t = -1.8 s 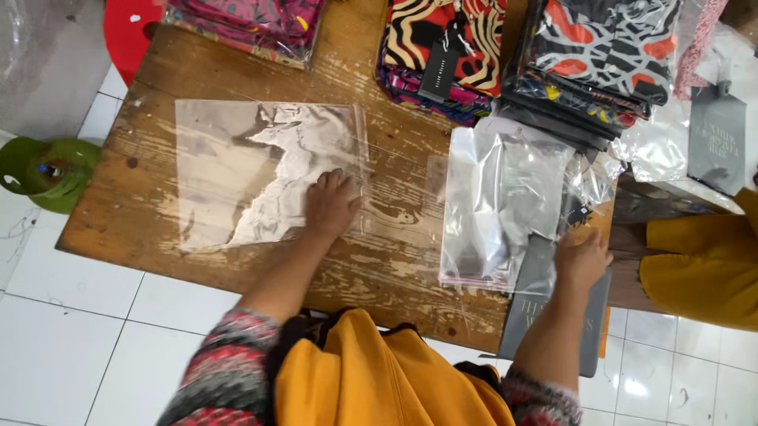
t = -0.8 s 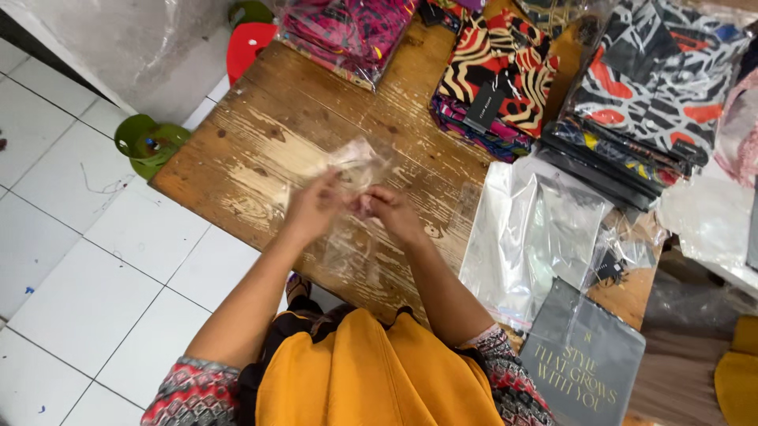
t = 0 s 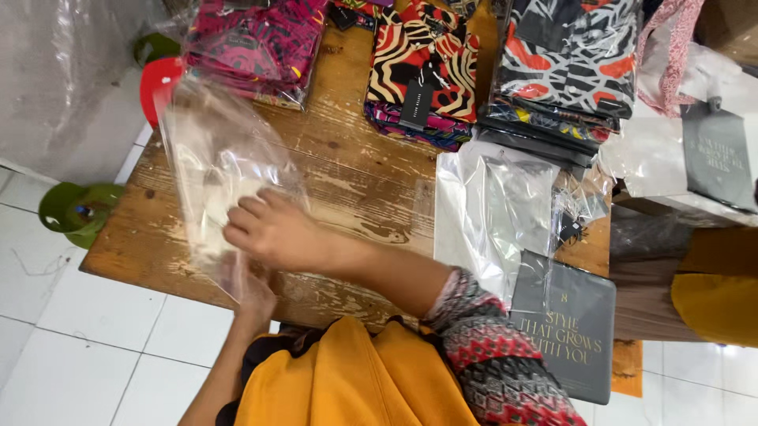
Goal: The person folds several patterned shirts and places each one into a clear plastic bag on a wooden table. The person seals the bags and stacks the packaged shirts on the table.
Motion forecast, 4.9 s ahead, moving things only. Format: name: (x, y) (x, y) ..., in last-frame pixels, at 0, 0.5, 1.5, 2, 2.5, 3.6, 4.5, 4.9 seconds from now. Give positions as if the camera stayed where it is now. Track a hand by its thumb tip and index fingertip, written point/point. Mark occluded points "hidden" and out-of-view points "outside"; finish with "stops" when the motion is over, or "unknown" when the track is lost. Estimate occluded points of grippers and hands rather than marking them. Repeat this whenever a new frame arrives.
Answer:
clear plastic bag: (231, 183) (250, 192) (257, 160) (257, 160) (257, 160) (257, 160) (257, 160) (258, 167)
red, black and cream patterned shirt: (424, 65) (416, 46) (424, 47) (393, 100) (388, 123) (357, 224) (362, 221) (389, 234)
left hand: (250, 249)/(219, 237) (280, 258)/(283, 250) (352, 91)/(350, 88) (338, 106)/(348, 112) (349, 123)/(348, 111) (346, 231)/(346, 226) (360, 224)/(374, 221) (343, 205)/(337, 195)
right hand: (258, 253)/(235, 228) (449, 115)/(460, 96) (463, 127)/(465, 132) (440, 157)/(437, 154) (432, 147)/(431, 142) (362, 245)/(372, 227) (361, 249)/(379, 246) (405, 251)/(410, 255)

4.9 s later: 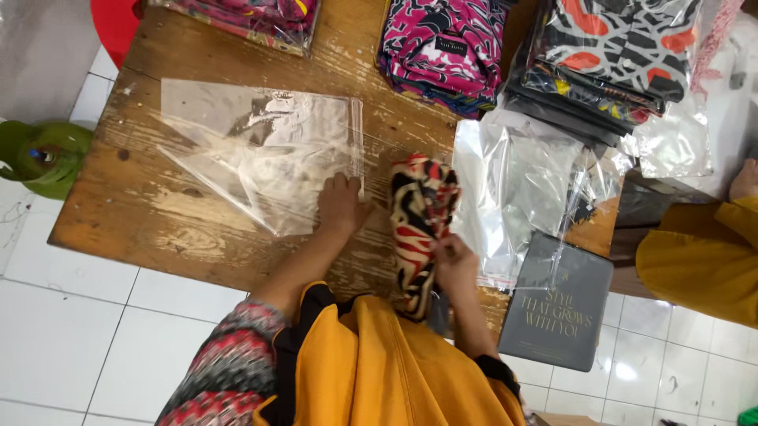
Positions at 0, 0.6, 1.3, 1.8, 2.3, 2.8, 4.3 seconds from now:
clear plastic bag: (270, 154) (273, 166) (272, 172) (290, 172) (245, 184) (324, 158) (316, 164)
red, black and cream patterned shirt: (422, 231) (458, 231) (450, 211) (454, 220) (462, 215) (471, 225) (434, 267)
left hand: (364, 192)/(356, 179) (318, 221)/(319, 205) (313, 244)/(307, 233) (316, 235)/(311, 234) (201, 193)/(207, 194) (322, 234)/(326, 234) (326, 186)/(346, 158)
right hand: (431, 242)/(436, 247) (480, 249)/(483, 251) (473, 227)/(477, 230) (478, 234)/(481, 236) (484, 226)/(489, 229) (495, 237)/(498, 240) (475, 281)/(477, 277)

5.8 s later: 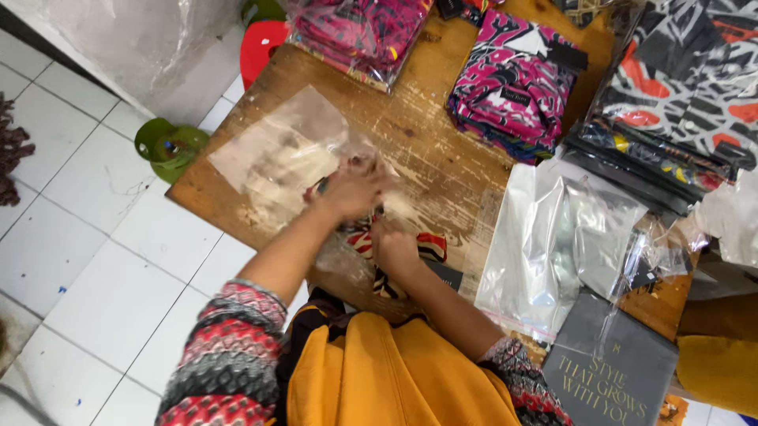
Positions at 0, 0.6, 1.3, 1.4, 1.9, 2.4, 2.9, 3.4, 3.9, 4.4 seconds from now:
clear plastic bag: (296, 160) (322, 153) (332, 172) (328, 180) (347, 179) (392, 220) (392, 212) (414, 250) (391, 328) (398, 300)
red, black and cream patterned shirt: (367, 231) (343, 197) (363, 223) (361, 224) (361, 230) (388, 247) (391, 242) (412, 265) (395, 330) (400, 313)
left hand: (381, 201)/(389, 180) (317, 200)/(308, 192) (339, 237)/(313, 207) (335, 246)/(316, 211) (322, 236)/(302, 219) (339, 260)/(321, 229) (330, 268)/(330, 258) (334, 231)/(337, 214) (296, 285)/(316, 271) (315, 254)/(319, 251)
right hand: (376, 235)/(377, 233) (352, 215)/(359, 216) (406, 235)/(409, 210) (410, 225)/(408, 208) (411, 228)/(407, 226) (427, 294)/(426, 291) (432, 292)/(436, 272) (494, 264)/(487, 245) (552, 286)/(529, 284) (494, 279)/(484, 269)

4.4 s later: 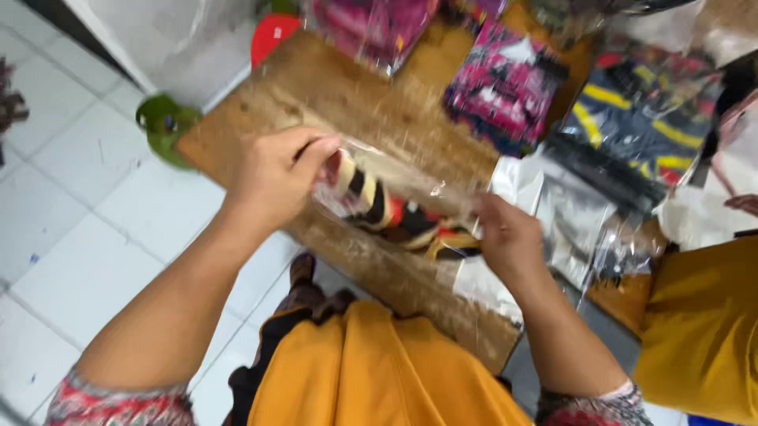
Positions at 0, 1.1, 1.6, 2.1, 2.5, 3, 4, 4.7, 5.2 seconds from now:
clear plastic bag: (397, 201) (359, 134) (361, 121) (368, 132) (370, 124) (367, 124) (371, 129) (358, 136) (358, 141)
red, black and cream patterned shirt: (397, 213) (360, 129) (362, 119) (368, 129) (371, 122) (367, 121) (372, 126) (358, 132) (359, 137)
left hand: (336, 131)/(338, 135) (303, 193)/(308, 167) (294, 185)/(287, 180) (303, 202)/(305, 197) (313, 192)/(318, 191) (317, 192)/(322, 196) (315, 193)/(320, 197) (312, 212)/(312, 197) (300, 217)/(308, 208)
right hand: (480, 202)/(473, 193) (390, 178)/(397, 168) (411, 182)/(418, 174) (379, 205)/(379, 199) (322, 190)/(320, 184) (319, 194)/(323, 194) (331, 209)/(336, 210) (451, 308)/(456, 293) (385, 227)/(384, 211)

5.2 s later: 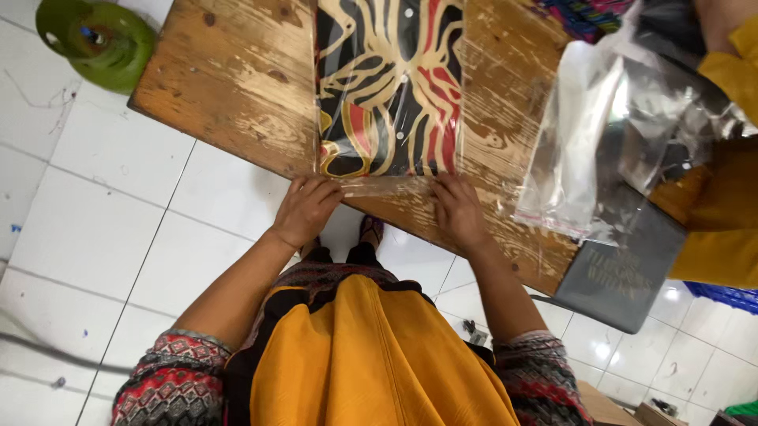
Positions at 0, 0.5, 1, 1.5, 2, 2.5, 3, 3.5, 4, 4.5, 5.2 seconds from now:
clear plastic bag: (388, 89) (396, 105) (406, 108) (393, 101) (385, 102) (394, 111) (397, 111) (401, 110) (391, 101) (383, 110) (390, 117)
red, black and cream patterned shirt: (388, 83) (395, 103) (405, 106) (393, 100) (385, 100) (394, 108) (397, 108) (401, 108) (391, 100) (383, 108) (390, 115)
left hand: (333, 202)/(341, 191) (340, 194)/(346, 176) (353, 175)/(352, 166) (347, 168)/(343, 162) (339, 158)/(336, 151) (332, 211)/(336, 195) (342, 211)/(342, 192) (355, 191)/(354, 178) (355, 178)/(352, 165) (361, 193)/(353, 174) (333, 157)/(330, 131)
right hand: (436, 197)/(434, 179) (447, 191)/(440, 179) (414, 201)/(407, 187) (370, 167)/(371, 164) (366, 230)/(358, 216) (443, 207)/(441, 196) (445, 213)/(442, 199) (397, 234)/(389, 224) (351, 158)/(356, 128) (364, 178)/(362, 163) (369, 164)/(369, 151)

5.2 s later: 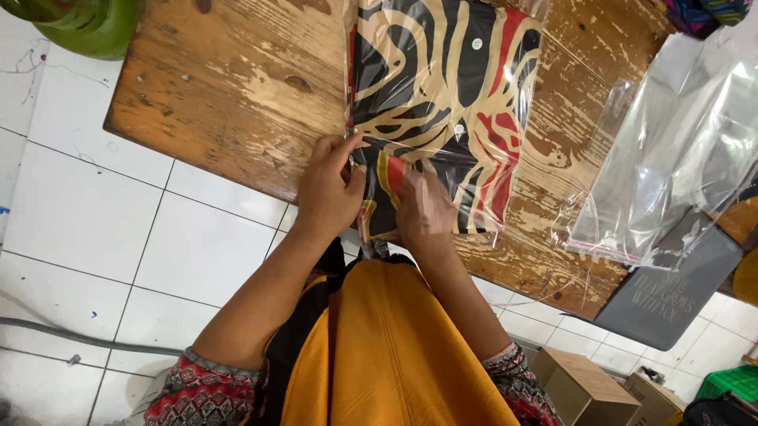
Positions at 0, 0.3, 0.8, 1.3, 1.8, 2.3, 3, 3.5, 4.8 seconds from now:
clear plastic bag: (441, 124) (445, 121) (431, 132) (440, 136) (438, 155) (424, 138) (416, 133) (507, 176) (523, 169)
red, black and cream patterned shirt: (441, 122) (445, 118) (432, 130) (441, 133) (439, 153) (424, 138) (416, 133) (506, 179) (522, 173)
left hand: (362, 170)/(361, 135) (361, 172)/(361, 135) (361, 229)/(360, 200) (359, 256)/(366, 248) (346, 257)/(348, 251) (338, 215)/(331, 201) (326, 193)/(333, 186) (371, 225)/(369, 177) (444, 159)/(441, 83)
right hand: (406, 181)/(408, 167) (412, 178)/(411, 161) (447, 291)/(450, 282) (463, 268)/(470, 255) (481, 256)/(476, 250) (469, 223)/(480, 220) (428, 232)/(446, 193) (645, 209)/(607, 186) (596, 213)/(600, 177)

